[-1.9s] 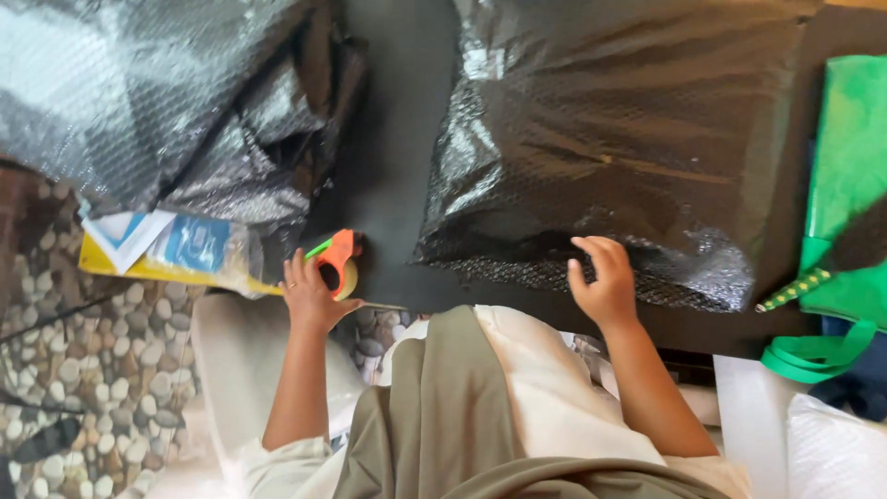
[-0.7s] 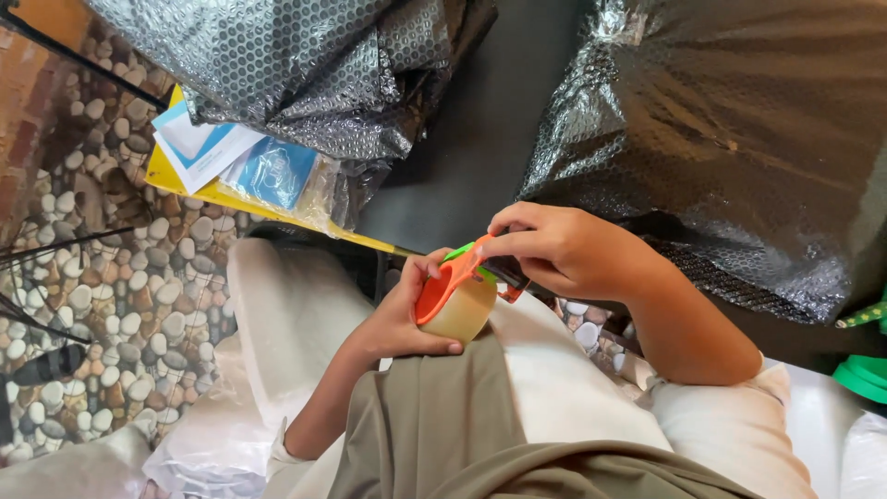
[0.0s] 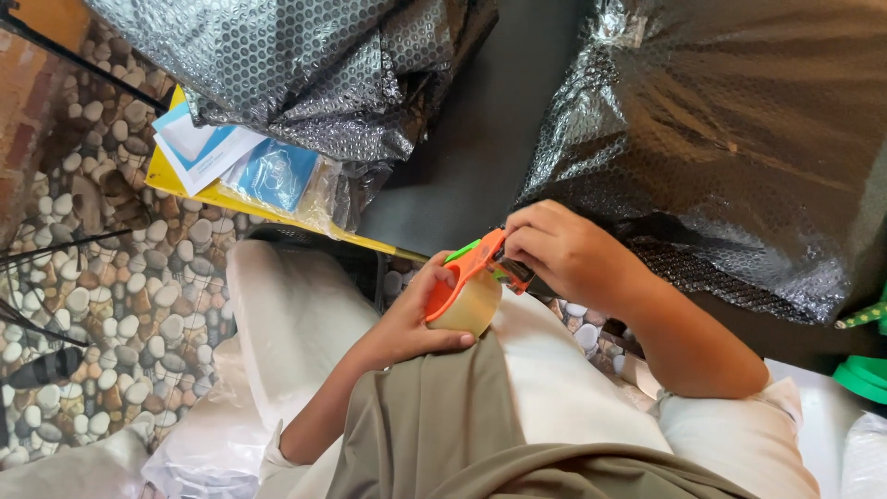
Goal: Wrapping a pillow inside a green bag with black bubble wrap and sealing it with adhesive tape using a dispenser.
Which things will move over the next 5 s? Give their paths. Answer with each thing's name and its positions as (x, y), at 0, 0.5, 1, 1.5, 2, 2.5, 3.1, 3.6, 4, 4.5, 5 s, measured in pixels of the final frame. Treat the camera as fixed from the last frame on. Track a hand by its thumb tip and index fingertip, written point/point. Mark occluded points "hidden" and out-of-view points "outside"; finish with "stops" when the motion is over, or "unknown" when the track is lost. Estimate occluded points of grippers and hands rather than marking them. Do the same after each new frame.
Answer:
orange and green tape dispenser with tape roll: (473, 284) (502, 285) (516, 290) (515, 302) (500, 312) (488, 315) (401, 326) (338, 376) (338, 388) (361, 352) (419, 328)
clear tape strip: hidden hidden hidden hidden (559, 245) (536, 245) (490, 266) (385, 250) (369, 246) stops
left hand: (471, 346)/(450, 292) (511, 338)/(497, 301) (528, 337)/(509, 317) (535, 344)/(504, 345) (500, 332)/(483, 350) (494, 353)/(483, 348) (399, 359)/(391, 350) (340, 399)/(332, 399) (344, 408)/(343, 407) (368, 378)/(360, 381) (433, 356)/(418, 369)
right hand: (510, 254)/(514, 256) (551, 294)/(555, 288) (564, 266)/(557, 257) (590, 267)/(586, 261) (581, 217)/(586, 214) (548, 219)/(554, 217) (502, 251)/(501, 246) (382, 241)/(362, 212) (367, 235)/(369, 209) (358, 232)/(380, 201) (423, 269)/(409, 282)

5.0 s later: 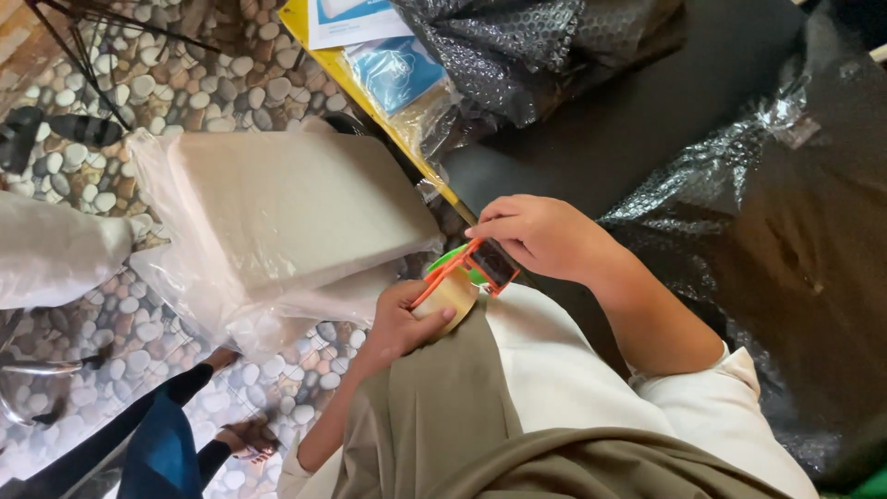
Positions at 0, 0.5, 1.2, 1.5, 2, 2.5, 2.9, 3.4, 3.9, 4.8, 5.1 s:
orange and green tape dispenser with tape roll: (459, 280) (485, 292) (491, 298) (489, 294) (499, 292) (512, 293) (512, 290) (522, 280) (509, 287) (419, 266) (369, 274)
clear tape strip: hidden hidden hidden hidden hidden hidden hidden (572, 287) (577, 266) (484, 243) (465, 219)
left hand: (452, 311)/(433, 314) (475, 322)/(456, 322) (497, 334)/(462, 333) (490, 318)/(460, 321) (497, 321)/(464, 320) (511, 329)/(473, 319) (513, 333)/(479, 319) (519, 320)/(488, 310) (493, 312)/(460, 312) (415, 294)/(415, 302) (362, 302)/(363, 302)
right hand: (497, 232)/(477, 236) (538, 266)/(513, 258) (525, 277)/(529, 278) (527, 287)/(534, 287) (540, 316)/(546, 305) (559, 300)/(559, 290) (564, 296)/(573, 239) (607, 298)/(621, 243) (619, 258)/(639, 217) (506, 245)/(513, 230) (475, 212)/(487, 188)

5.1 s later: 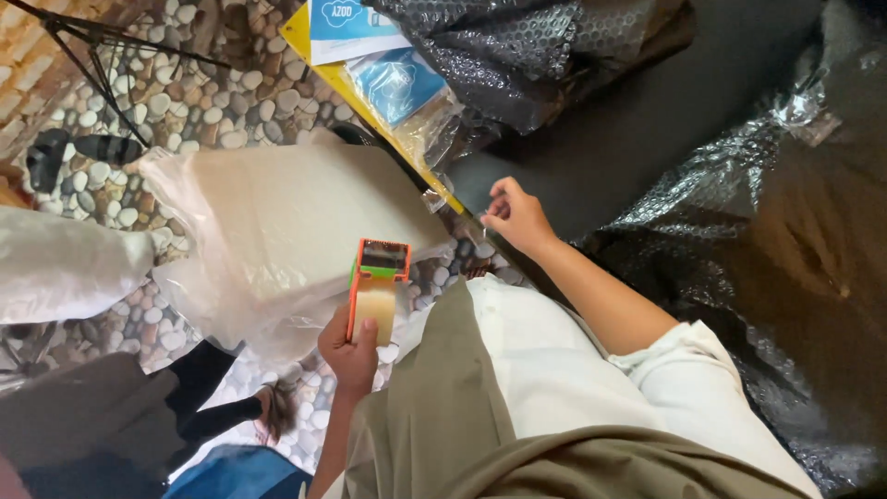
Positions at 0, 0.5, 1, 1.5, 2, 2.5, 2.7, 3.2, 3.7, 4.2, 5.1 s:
orange and green tape dispenser with tape roll: (377, 290) (379, 290) (404, 279) (429, 274) (458, 282) (502, 292) (517, 306) (533, 314) (521, 321) (495, 308) (416, 302)
clear tape strip: (474, 227) (457, 216) stops
clear tape strip: hidden hidden hidden hidden hidden hidden hidden (597, 316) (585, 286) (531, 280) (477, 238)
left hand: (371, 319)/(372, 318) (373, 312)/(374, 316) (392, 305)/(386, 319) (416, 301)/(399, 308) (446, 309)/(419, 315) (499, 320)/(457, 326) (514, 329)/(472, 329) (537, 359)/(504, 338) (504, 349)/(466, 343) (476, 325)/(457, 337) (405, 328)/(404, 337)
right hand: (484, 221)/(494, 197) (462, 204)/(466, 181) (461, 203)/(498, 169) (470, 222)/(439, 222) (503, 264)/(491, 255) (562, 311)/(568, 310) (571, 329)/(578, 320) (626, 324)/(631, 313) (607, 274)/(613, 262) (536, 277)/(534, 274) (485, 233)/(487, 221)

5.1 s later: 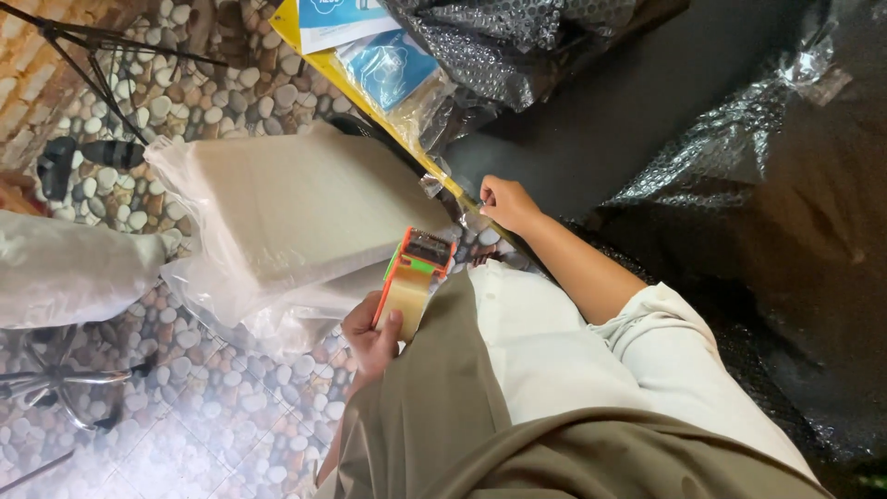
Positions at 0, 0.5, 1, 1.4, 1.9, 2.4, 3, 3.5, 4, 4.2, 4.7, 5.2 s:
orange and green tape dispenser with tape roll: (412, 281) (423, 271) (462, 268) (483, 267) (497, 260) (517, 265) (506, 274) (498, 271) (442, 268) (445, 281) (439, 297) (465, 313)
clear tape strip: hidden hidden hidden hidden hidden hidden (576, 237) (536, 235) (515, 247) (508, 233) (499, 235) (510, 234)
left hand: (401, 308)/(401, 317) (411, 297)/(401, 312) (443, 296)/(426, 302) (466, 296)/(445, 301) (492, 288)/(458, 299) (521, 312)/(492, 300) (492, 302)/(455, 305) (477, 291)/(451, 301) (425, 301)/(427, 310) (426, 305)/(424, 311) (422, 325)/(419, 329) (453, 342)/(439, 354)
right hand: (482, 213)/(484, 201) (479, 210)/(508, 167) (518, 214)/(482, 216) (531, 245)/(521, 238) (556, 260)/(557, 260) (566, 266)/(571, 260) (596, 216)/(600, 208) (537, 224)/(538, 221) (528, 243)/(530, 238) (519, 232)/(522, 222) (510, 227)/(506, 215) (519, 220)/(517, 201)

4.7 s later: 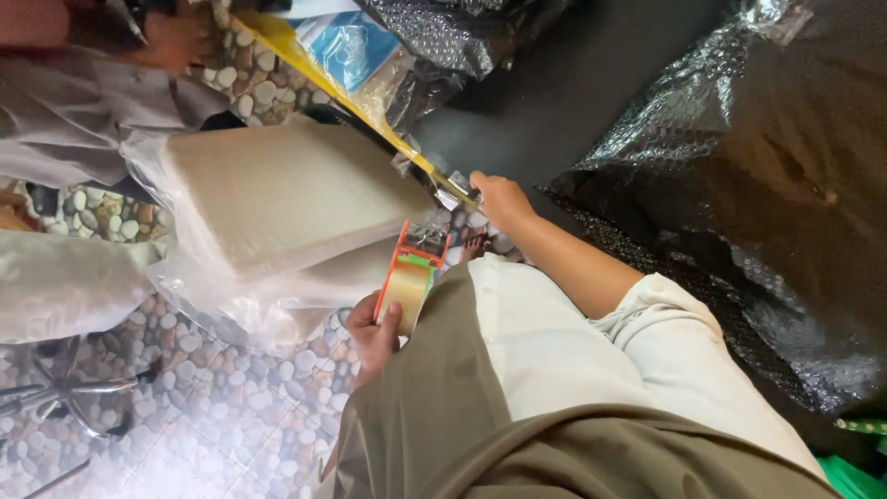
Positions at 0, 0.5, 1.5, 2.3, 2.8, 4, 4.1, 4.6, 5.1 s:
orange and green tape dispenser with tape roll: (412, 276) (432, 287) (461, 279) (467, 268) (455, 267) (450, 272) (439, 271) (426, 268) (429, 261)
clear tape strip: hidden hidden hidden (523, 256) (532, 220) (483, 235) (492, 235) stops
left hand: (396, 304)/(395, 309) (421, 316)/(410, 330) (447, 305)/(421, 317) (475, 312)/(446, 304) (440, 304)/(428, 303) (436, 302)/(419, 318) (432, 310)/(414, 322) (413, 298)/(393, 313) (415, 289)/(396, 302)
right hand: (485, 203)/(480, 191) (487, 193)/(484, 174) (498, 248)/(503, 247) (544, 257)/(546, 243) (554, 202)/(556, 187) (491, 237)/(492, 234) (503, 237)/(504, 234) (502, 235)/(507, 217) (504, 236)/(512, 203)

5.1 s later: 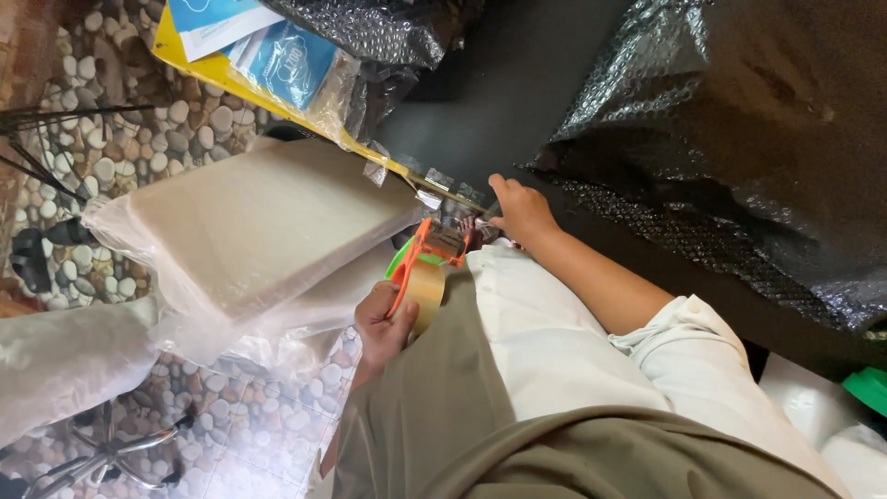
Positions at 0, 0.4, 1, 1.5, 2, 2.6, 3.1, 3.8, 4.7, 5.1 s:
orange and green tape dispenser with tape roll: (424, 272) (431, 265) (454, 268) (493, 283) (541, 302) (550, 310) (550, 317) (538, 318) (520, 335) (518, 332)
clear tape strip: hidden hidden hidden hidden hidden (624, 291) (602, 255) (564, 257) (551, 258) (533, 247)
left hand: (416, 304)/(400, 321) (421, 298)/(405, 311) (442, 297)/(419, 307) (480, 308)/(452, 317) (536, 332)/(502, 336) (563, 350)/(527, 351) (532, 357)/(515, 358) (521, 352)/(510, 358) (524, 382)/(521, 363) (511, 366)/(504, 376)
right hand: (495, 224)/(495, 189) (497, 226)/(503, 179) (504, 209)/(471, 212) (533, 248)/(527, 242) (600, 301)/(602, 286) (655, 277)/(655, 266) (616, 230)/(621, 217) (568, 240)/(573, 227) (559, 261)/(568, 258) (531, 241)/(537, 229)

